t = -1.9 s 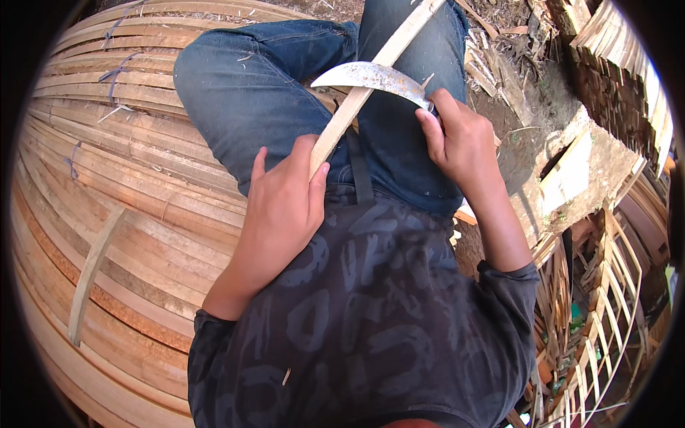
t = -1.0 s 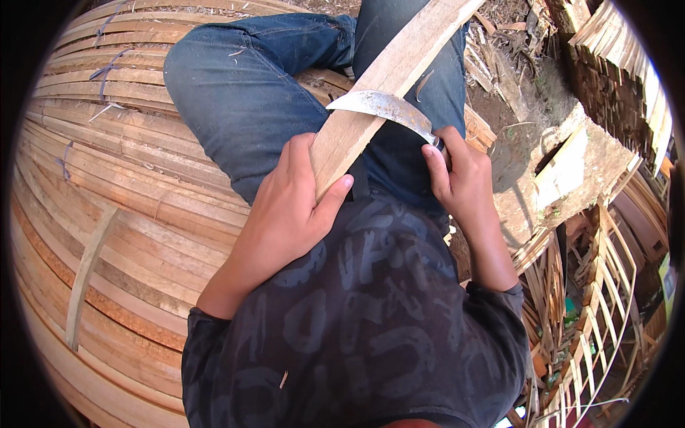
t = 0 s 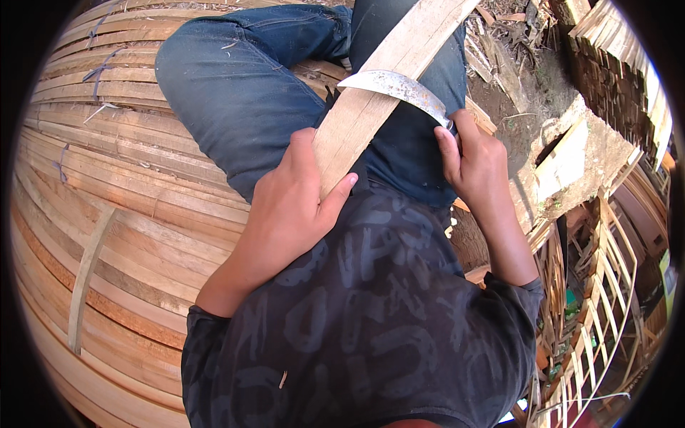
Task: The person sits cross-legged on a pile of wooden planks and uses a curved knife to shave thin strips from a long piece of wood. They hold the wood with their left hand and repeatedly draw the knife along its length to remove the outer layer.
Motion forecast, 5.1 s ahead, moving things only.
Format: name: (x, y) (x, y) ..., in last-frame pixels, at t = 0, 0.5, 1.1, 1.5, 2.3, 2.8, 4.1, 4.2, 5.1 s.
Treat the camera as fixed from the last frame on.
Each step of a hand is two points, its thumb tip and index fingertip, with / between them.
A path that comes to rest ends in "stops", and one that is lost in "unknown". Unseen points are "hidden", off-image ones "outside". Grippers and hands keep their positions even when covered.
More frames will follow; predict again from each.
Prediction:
long pale wooden slat: (382, 79) (373, 83) (363, 86) (374, 90) (367, 100) (368, 81) (386, 46) (387, 47) (387, 64)
curved knife with dark handle: (407, 90) (542, 45) (478, 42) (437, 70) (573, 69) (419, 83) (381, 90) (385, 91) (502, 63)
left hand: (345, 174)/(315, 135) (338, 176)/(308, 136) (337, 174)/(304, 135) (347, 187)/(318, 148) (344, 190)/(313, 151) (340, 171)/(305, 130) (352, 166)/(337, 119) (353, 170)/(336, 121) (362, 191)/(343, 141)
right hand: (440, 124)/(462, 127) (546, 73)/(547, 89) (489, 72)/(502, 84) (461, 114)/(473, 121) (564, 96)/(558, 107) (445, 109)/(470, 109) (411, 115)/(429, 119) (415, 118)/(433, 121) (503, 89)/(513, 112)

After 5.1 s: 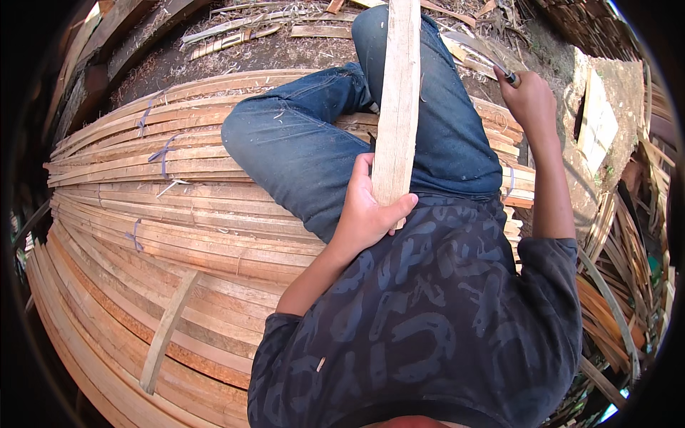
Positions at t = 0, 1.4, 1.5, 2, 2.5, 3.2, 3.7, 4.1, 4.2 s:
long pale wooden slat: (399, 93) (396, 87) (399, 86) (395, 83) (391, 87) (394, 83) (383, 89) (373, 89) (373, 88)
curved knife with dark handle: (487, 55) (427, 51) (434, 21) (419, 115) (444, 25) (442, 58) (429, 90) (401, 114) (404, 109)
left hand: (416, 195)/(391, 162) (417, 190)/(399, 153) (419, 191)/(401, 153) (413, 188)/(387, 158) (414, 190)/(387, 160) (393, 176)/(394, 151) (401, 193)/(405, 171) (400, 185)/(402, 160) (402, 183)/(403, 159)
right hand: (498, 75)/(517, 91) (468, 60)/(474, 58) (477, 44)/(484, 45) (447, 106)/(468, 116) (495, 52)/(501, 52) (453, 77)/(458, 83) (441, 100)/(456, 100) (422, 107)/(437, 112) (427, 99)/(438, 104)

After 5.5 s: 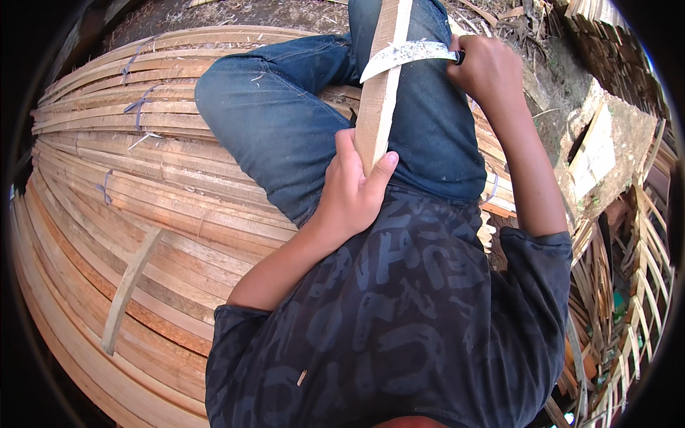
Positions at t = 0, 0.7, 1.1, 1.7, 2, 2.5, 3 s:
long pale wooden slat: (382, 77) (358, 71) (359, 84) (369, 64) (367, 45) (365, 33) (371, 30)
curved knife with dark handle: (417, 50) (368, 69) (376, 46) (416, 29) outside (388, 12) outside
left hand: (393, 152)/(365, 137) (369, 154)/(361, 148) (366, 174)/(372, 167) (365, 175)/(375, 160) (366, 173)/(370, 163) (362, 155)/(366, 149) (367, 151)/(363, 150)
right hand: (455, 55)/(459, 48) (424, 42)/(428, 36) (420, 54)/(429, 51) (450, 45)/(456, 42) (483, 13)/(491, 17) (427, 20)/(427, 11) (463, 16)/(470, 18)

